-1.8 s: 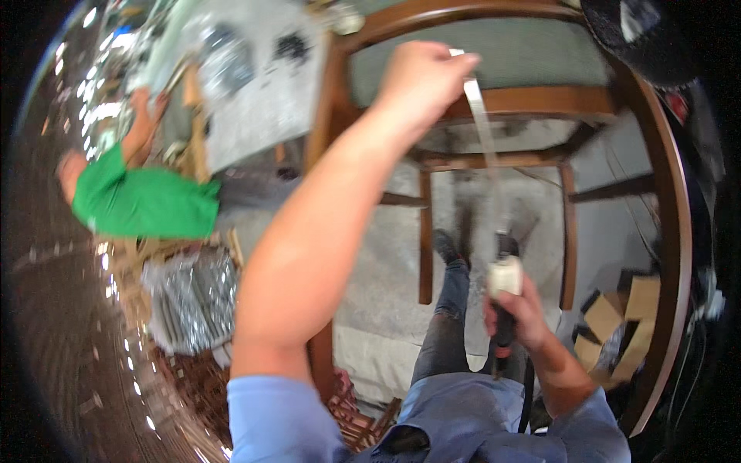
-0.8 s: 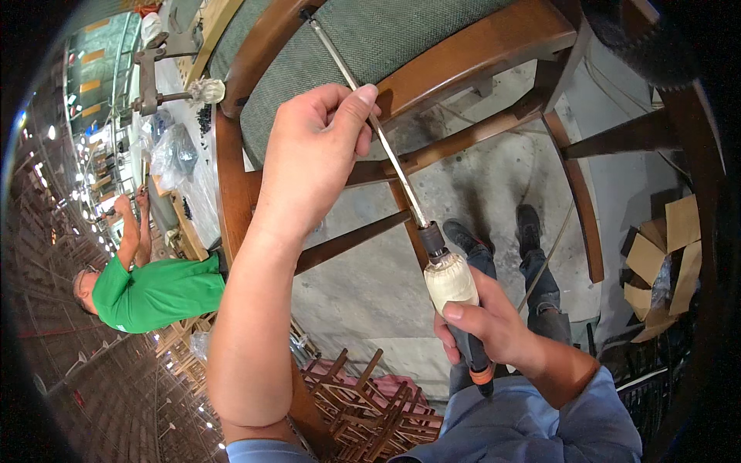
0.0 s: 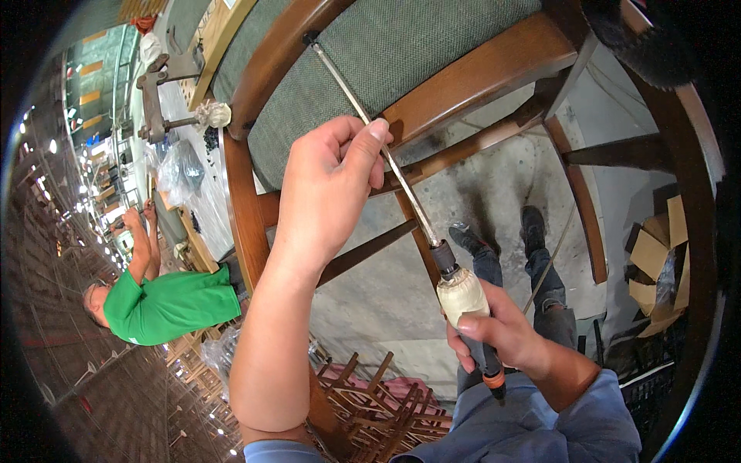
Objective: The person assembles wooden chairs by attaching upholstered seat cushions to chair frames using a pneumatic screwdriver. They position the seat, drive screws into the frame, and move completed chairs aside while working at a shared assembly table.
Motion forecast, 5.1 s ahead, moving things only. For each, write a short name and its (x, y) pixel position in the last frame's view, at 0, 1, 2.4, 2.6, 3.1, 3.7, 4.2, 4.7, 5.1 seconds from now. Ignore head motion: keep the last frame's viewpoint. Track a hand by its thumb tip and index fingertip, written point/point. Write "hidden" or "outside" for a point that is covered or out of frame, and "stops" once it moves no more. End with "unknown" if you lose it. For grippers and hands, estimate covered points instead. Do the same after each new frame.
pneumatic screwdriver with long bit: (461, 296) (468, 281) (506, 301) (534, 296) (520, 295) (403, 316) (409, 355) (404, 364) (401, 356)
left hand: (380, 127)/(385, 155) (288, 108)/(294, 95) (329, 121)/(335, 131) (351, 144)/(347, 166) (347, 133)/(342, 167) (423, 150)/(359, 82) (402, 153)/(366, 92) (432, 161)/(368, 86) (431, 155)/(373, 77)
right hand: (459, 326)/(446, 310) (456, 312)/(448, 285) (504, 334)/(498, 308) (530, 327)/(525, 302) (517, 325)/(513, 300) (395, 333)/(388, 315) (388, 334)/(380, 317) (379, 337)/(372, 323) (373, 324)/(369, 309)

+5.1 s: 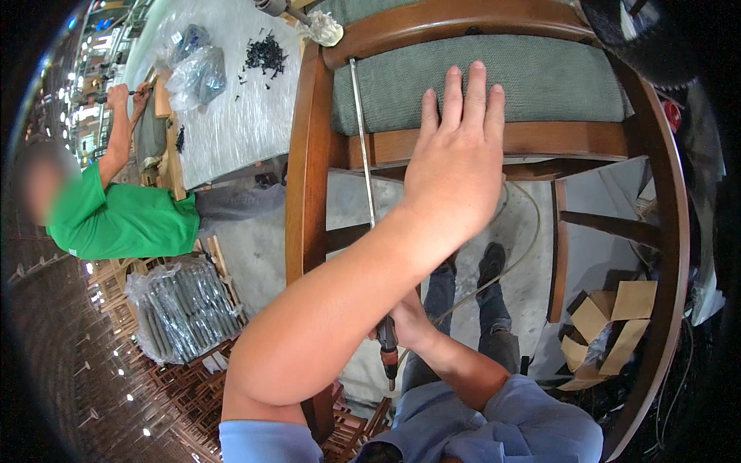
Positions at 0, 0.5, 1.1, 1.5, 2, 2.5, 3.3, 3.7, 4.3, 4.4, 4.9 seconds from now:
pneumatic screwdriver with long bit: (387, 331) (510, 368) (669, 311) (626, 19) hidden hidden hidden hidden hidden hidden hidden
left hand: (490, 161)/(491, 86) (483, 169)/(480, 90) (500, 170)/(482, 94) (518, 182)/(506, 127) (538, 167)/(531, 120) (518, 121)/(510, 96) (483, 54)/(482, 61) (490, 51)/(486, 56) (466, 74)/(470, 80) stops
right hand: (368, 293)/(362, 279) (500, 384)/(500, 371) (661, 316)/(666, 310) (616, 19)/(624, 23) (599, 0)/(597, 1) outside unknown

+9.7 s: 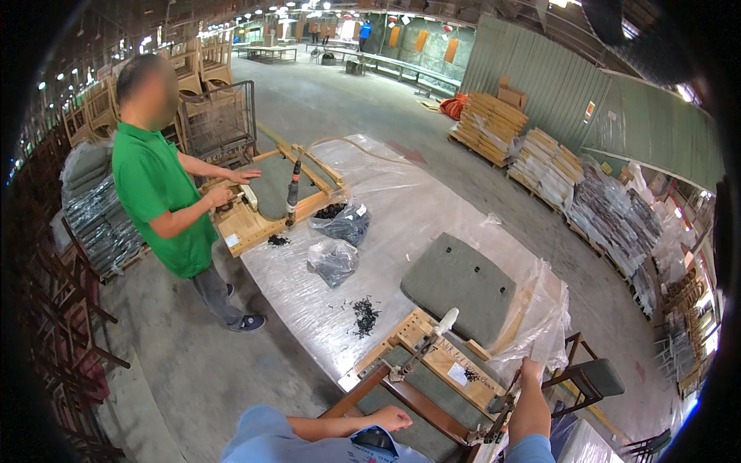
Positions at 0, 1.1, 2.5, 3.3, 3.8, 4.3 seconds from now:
toggle clamp with white-wrapped handle: (505, 404) (505, 406) (508, 407) (517, 392) (506, 401) (508, 396)

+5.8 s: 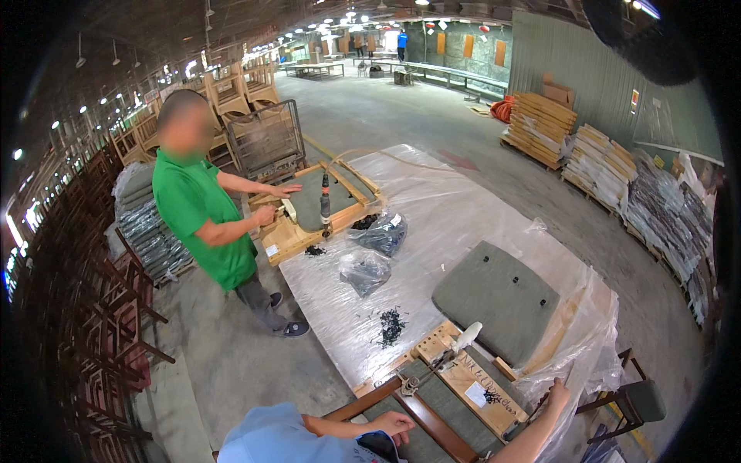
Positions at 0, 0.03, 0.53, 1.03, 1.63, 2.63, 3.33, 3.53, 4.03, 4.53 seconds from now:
toggle clamp with white-wrapped handle: (445, 355) (445, 355) (445, 355) (441, 345) (449, 341) (446, 357) (441, 359) (440, 362) (438, 367) (443, 373)
toggle clamp with white-wrapped handle: (533, 414) (533, 413) (528, 407) (527, 408) (529, 411) (525, 421) (529, 423) (521, 428) (528, 440) (529, 458)
left hand: (411, 425)/(412, 429) (413, 425)/(414, 428) (476, 376)/(477, 367) (476, 323)/(468, 332) (481, 310)/(476, 321) (482, 323)/(478, 333) (482, 317)/(479, 324) (478, 317)/(473, 326) (489, 306)/(484, 313) (439, 345)/(435, 327)
right hand: (555, 375)/(548, 387) (557, 376)/(551, 387) (547, 370)/(542, 382) (546, 371)/(542, 382) (549, 371)/(543, 382) (558, 374)/(551, 386) (579, 361)/(568, 374) (574, 364)/(559, 380) (588, 367)/(576, 381) (533, 461)/(534, 459)

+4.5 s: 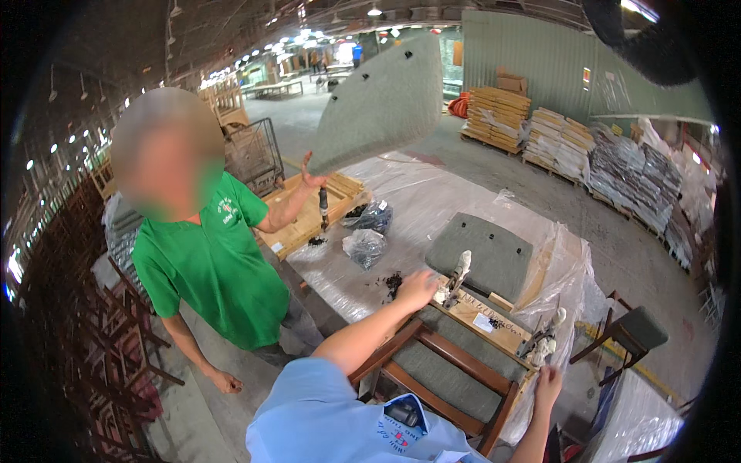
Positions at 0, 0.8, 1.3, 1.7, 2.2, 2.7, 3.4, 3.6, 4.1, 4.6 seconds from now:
wooden chair with green upholstery: (434, 396) (428, 398) (433, 396) (412, 413) (408, 424) (411, 423) (409, 419) (411, 419) (417, 424) (420, 420)
left hand: (437, 283)/(429, 273) (388, 355)/(377, 362) (399, 349)/(391, 357) (366, 359)/(358, 367) (370, 375)/(362, 386) (373, 375)/(366, 383) (378, 371)/(367, 360) (379, 371)/(368, 359) (381, 367)/(374, 355) (385, 361)/(381, 363)
right hand: (546, 368)/(546, 368) (483, 411)/(483, 410) (499, 404)/(500, 401) (477, 418)/(474, 420) (481, 428)/(478, 430) (481, 429)/(476, 434) (480, 428)/(477, 435) (487, 428)/(495, 425) (477, 426)/(490, 423) (493, 412)/(493, 410)

